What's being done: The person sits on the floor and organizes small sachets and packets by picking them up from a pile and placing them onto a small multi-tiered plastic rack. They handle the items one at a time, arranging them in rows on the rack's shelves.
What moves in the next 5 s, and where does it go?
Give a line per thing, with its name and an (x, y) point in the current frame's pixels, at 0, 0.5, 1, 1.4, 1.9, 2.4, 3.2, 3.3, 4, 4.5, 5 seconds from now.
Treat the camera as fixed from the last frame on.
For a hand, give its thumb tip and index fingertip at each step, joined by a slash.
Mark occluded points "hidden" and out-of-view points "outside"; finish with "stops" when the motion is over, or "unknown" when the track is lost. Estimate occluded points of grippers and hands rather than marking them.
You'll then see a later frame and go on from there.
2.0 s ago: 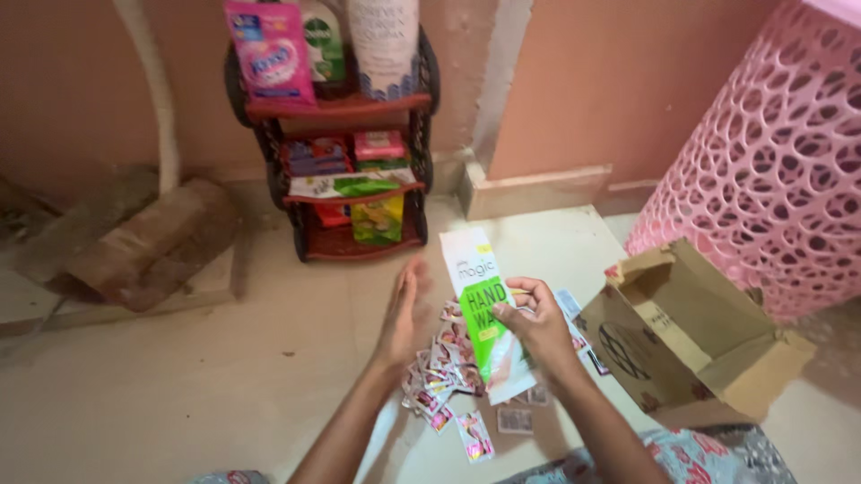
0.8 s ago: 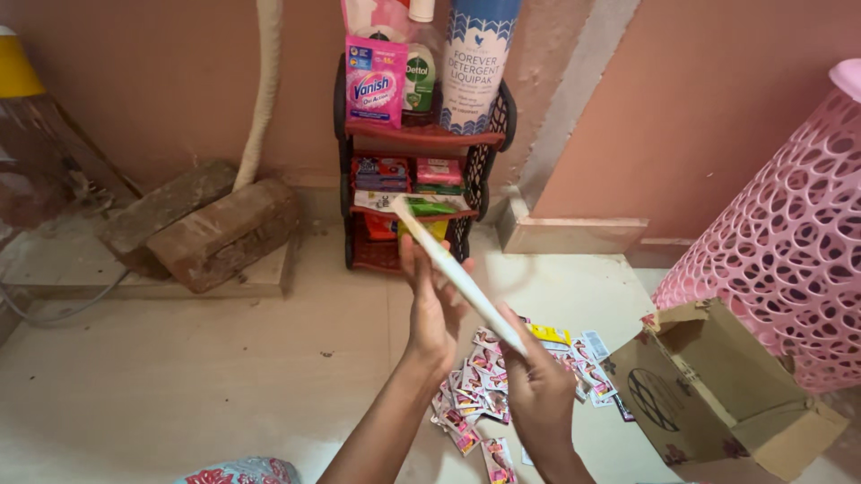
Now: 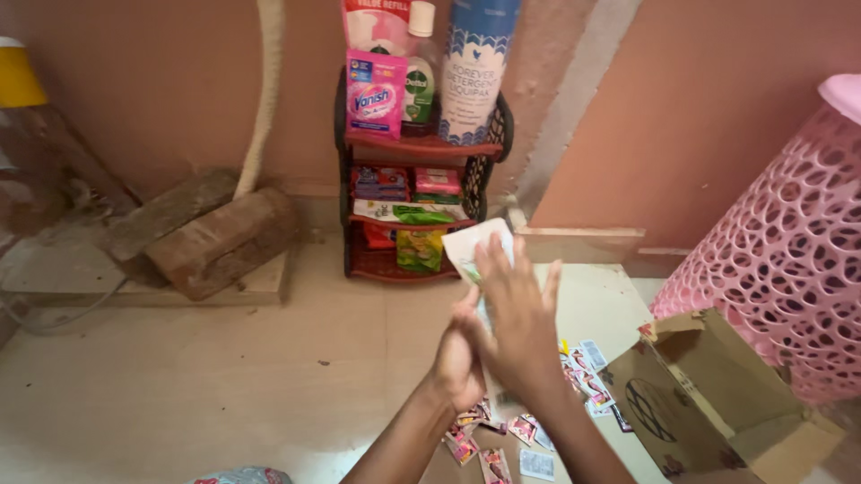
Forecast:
green and white hand wash packet: (487, 276) (487, 303) (420, 212) (419, 214) (409, 208) stops
long yellow sachet: (564, 347) (564, 347) (564, 347) (564, 347) (520, 329) (538, 294) (487, 326) (482, 327) (513, 363) (494, 348) (481, 323)
left hand: (470, 285)/(518, 278) (414, 268)/(443, 262) (368, 213)/(351, 204) (421, 241)/(412, 217) (456, 304)/(454, 278) (474, 309)/(475, 292) (464, 279)/(473, 293) (458, 273)/(471, 297) (504, 313)/(532, 320) (475, 291)/(501, 298) (459, 272)/(460, 255)
right hand: (453, 312)/(482, 245) (538, 330)/(523, 309) (474, 221)/(466, 227) (467, 237)/(456, 217) (536, 334)/(533, 324) (533, 321)/(539, 318) (474, 363)/(479, 351) (471, 374)/(475, 351) (502, 329)/(490, 347) (484, 379)/(477, 347) (490, 384)/(485, 349)

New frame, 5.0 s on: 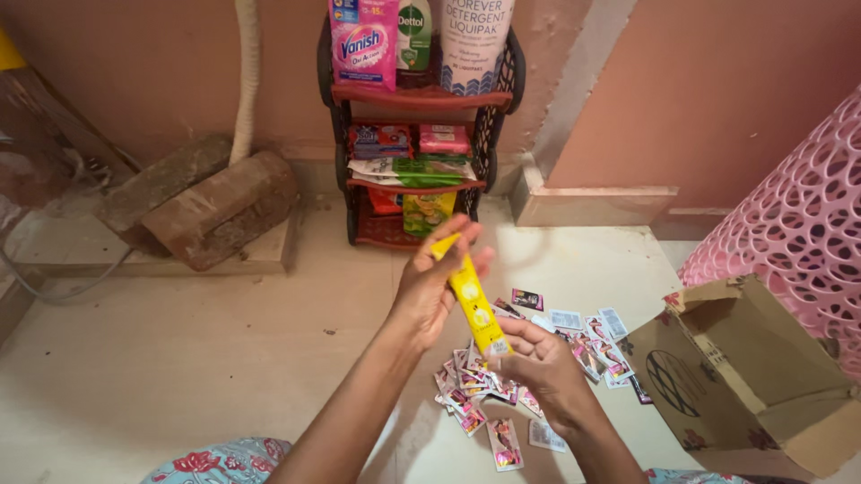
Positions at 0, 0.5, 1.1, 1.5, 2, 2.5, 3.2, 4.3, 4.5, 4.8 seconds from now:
long yellow sachet: (472, 298) (449, 275) (445, 280) (459, 273) (421, 162) (405, 165) (400, 158) stops
pile of small pink and white sachets: (492, 379) (492, 379) (492, 379) (492, 379) (492, 379) (492, 379) (492, 379) (498, 343) stops
small black sachet: (642, 390) (642, 390) (642, 390) (642, 390) (642, 390) (642, 390) (642, 390) (642, 390) (633, 378) (624, 365)
left hand: (457, 239)/(461, 220) (428, 231)/(459, 202) (416, 225)/(422, 214) (415, 227)/(418, 225) (336, 206)/(338, 195) (366, 210)/(371, 201) (475, 280)/(471, 276) (446, 329)/(452, 313) (441, 326)/(448, 308) (446, 335)/(450, 305)
right hand: (494, 359)/(489, 321) (435, 384)/(440, 311) (462, 345)/(474, 300) (514, 305)/(512, 290) (473, 170)/(480, 165) (456, 172)/(458, 159) (606, 305)/(602, 297) (566, 360)/(564, 342) (611, 372)/(614, 360) (585, 374)/(586, 350)

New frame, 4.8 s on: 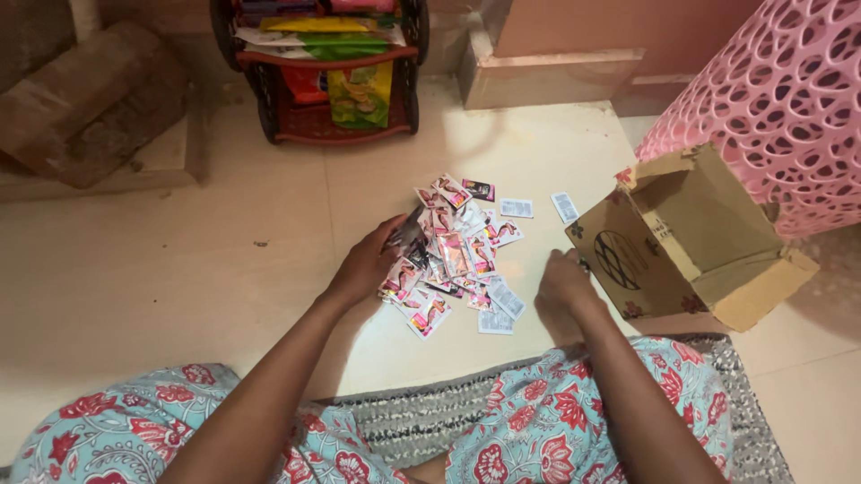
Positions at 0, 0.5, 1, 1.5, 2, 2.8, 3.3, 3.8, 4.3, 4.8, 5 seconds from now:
pile of small pink and white sachets: (452, 253) (446, 252) (442, 261) (445, 266) (445, 266) (437, 248) (446, 245) (427, 239) stops
small dark sachet with yellow end: hidden hidden hidden (485, 240) (653, 188) hidden hidden hidden hidden hidden hidden
small stack of pink sachets: hidden hidden hidden hidden hidden hidden hidden hidden (450, 235) (384, 200) (389, 204)
small black sachet: (584, 268) (501, 272) hidden hidden hidden hidden hidden hidden hidden hidden hidden
left hand: (395, 249)/(399, 217) (416, 303)/(406, 231) (404, 289)/(412, 240) (393, 275)/(391, 247) (392, 245)/(393, 232) (405, 273)/(409, 239) (376, 230)/(384, 226) (392, 234)/(388, 212) (397, 221)/(402, 212) (381, 201)/(382, 199) (383, 206)/(386, 201)
right hand: (543, 280)/(546, 257) (513, 193)/(555, 183) (469, 258)/(460, 230) (492, 244)/(489, 232) (687, 195)/(688, 189) (442, 268)/(423, 238) (501, 218)/(497, 198) (419, 300)/(421, 276) (452, 239)/(456, 237) (417, 302)/(415, 287) (410, 306)/(406, 294)

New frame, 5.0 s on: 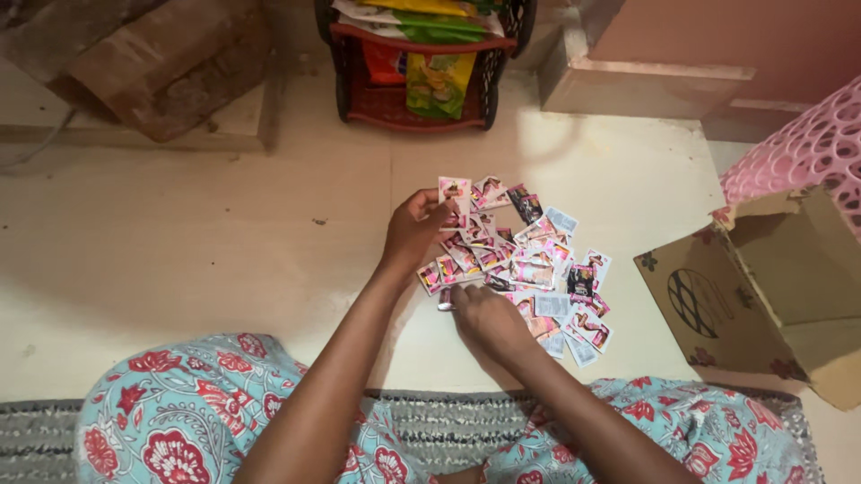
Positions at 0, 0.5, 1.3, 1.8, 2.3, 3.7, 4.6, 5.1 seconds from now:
small stack of pink sachets: (455, 203) (492, 243) (445, 201) (459, 221) (487, 236) (490, 233) (486, 237) (462, 207)
left hand: (448, 205)/(451, 199) (480, 240)/(477, 238) (446, 201)/(436, 198) (460, 222)/(450, 218) (480, 234)/(469, 242) (482, 233)/(468, 232) (477, 225)/(480, 215) (446, 201)/(459, 178)
right hand: (460, 311)/(457, 297) (512, 250)/(508, 241) (451, 288)/(443, 258) (515, 246)/(517, 234) (507, 243)/(517, 245) (520, 235)/(527, 234) (499, 244)/(498, 248) (475, 210)/(476, 210)

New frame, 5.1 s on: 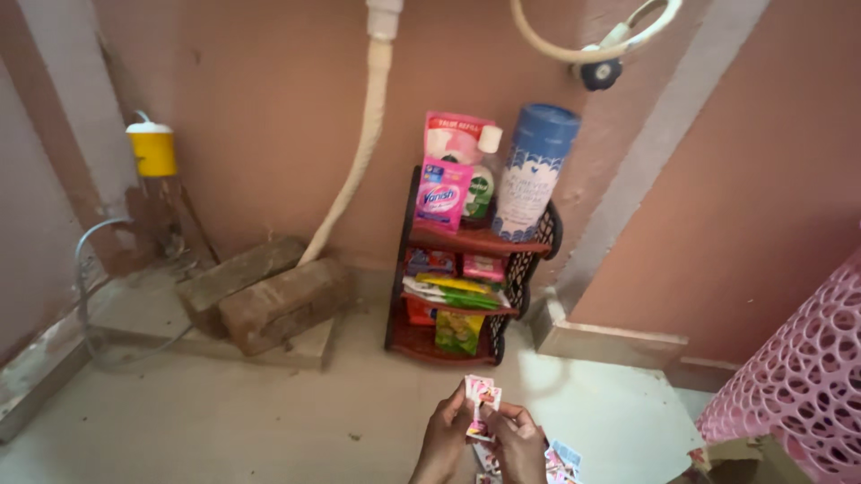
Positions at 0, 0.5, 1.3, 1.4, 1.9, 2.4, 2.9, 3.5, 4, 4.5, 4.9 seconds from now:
green and white hand wash packet: (456, 293) (456, 293) (456, 293) (456, 293) (456, 293) (456, 293) (456, 293) (449, 294) (450, 285) (463, 294) (464, 276)
small stack of pink sachets: (482, 406) (476, 409) (412, 364) (410, 364) (415, 369) (421, 364) (412, 362) (462, 434) hidden hidden hidden
left hand: (471, 400)/(480, 382) (474, 401)/(474, 397) (406, 360)/(413, 358) (405, 359)/(413, 358) (411, 363)/(418, 360) (418, 356)/(422, 354) (417, 351)/(421, 349) (468, 430)/(464, 431) (465, 387)/(458, 367) (452, 308)/(450, 283) (439, 273)/(445, 264)
right hand: (491, 410)/(492, 410) (479, 413)/(486, 413) (439, 357)/(437, 348) (437, 354)/(437, 345) (459, 353)/(462, 340) (448, 367)/(438, 361) (456, 306)/(455, 288) (466, 302)/(458, 269) (474, 309)/(469, 276) (486, 309)/(472, 282) (479, 288)/(473, 268)

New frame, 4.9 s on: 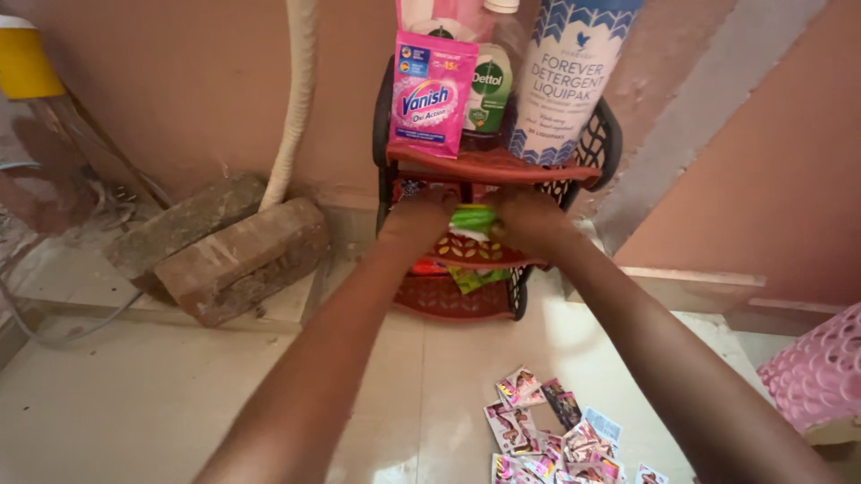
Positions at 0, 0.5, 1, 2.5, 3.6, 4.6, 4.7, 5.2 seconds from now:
green and white hand wash packet: (471, 218) (481, 324) (439, 287) stops
long yellow sachet: (471, 207) (478, 308) (439, 276) (437, 292) stops
small stack of pink sachets: hidden hidden hidden outside (478, 378) (425, 226) (423, 229) (414, 232)
left hand: (438, 214)/(445, 201) (437, 328)/(439, 303) (419, 294)/(428, 263) outside/(489, 476) (469, 390)/(467, 354) (433, 329)/(416, 303) (435, 330)/(419, 303) (439, 325)/(429, 303)
right hand: (491, 232)/(483, 205) (507, 346)/(484, 300) (464, 295)/(447, 261) outside/(540, 459) (483, 399)/(469, 367) (428, 224)/(439, 236) (421, 231)/(429, 236) (437, 227)/(438, 216)

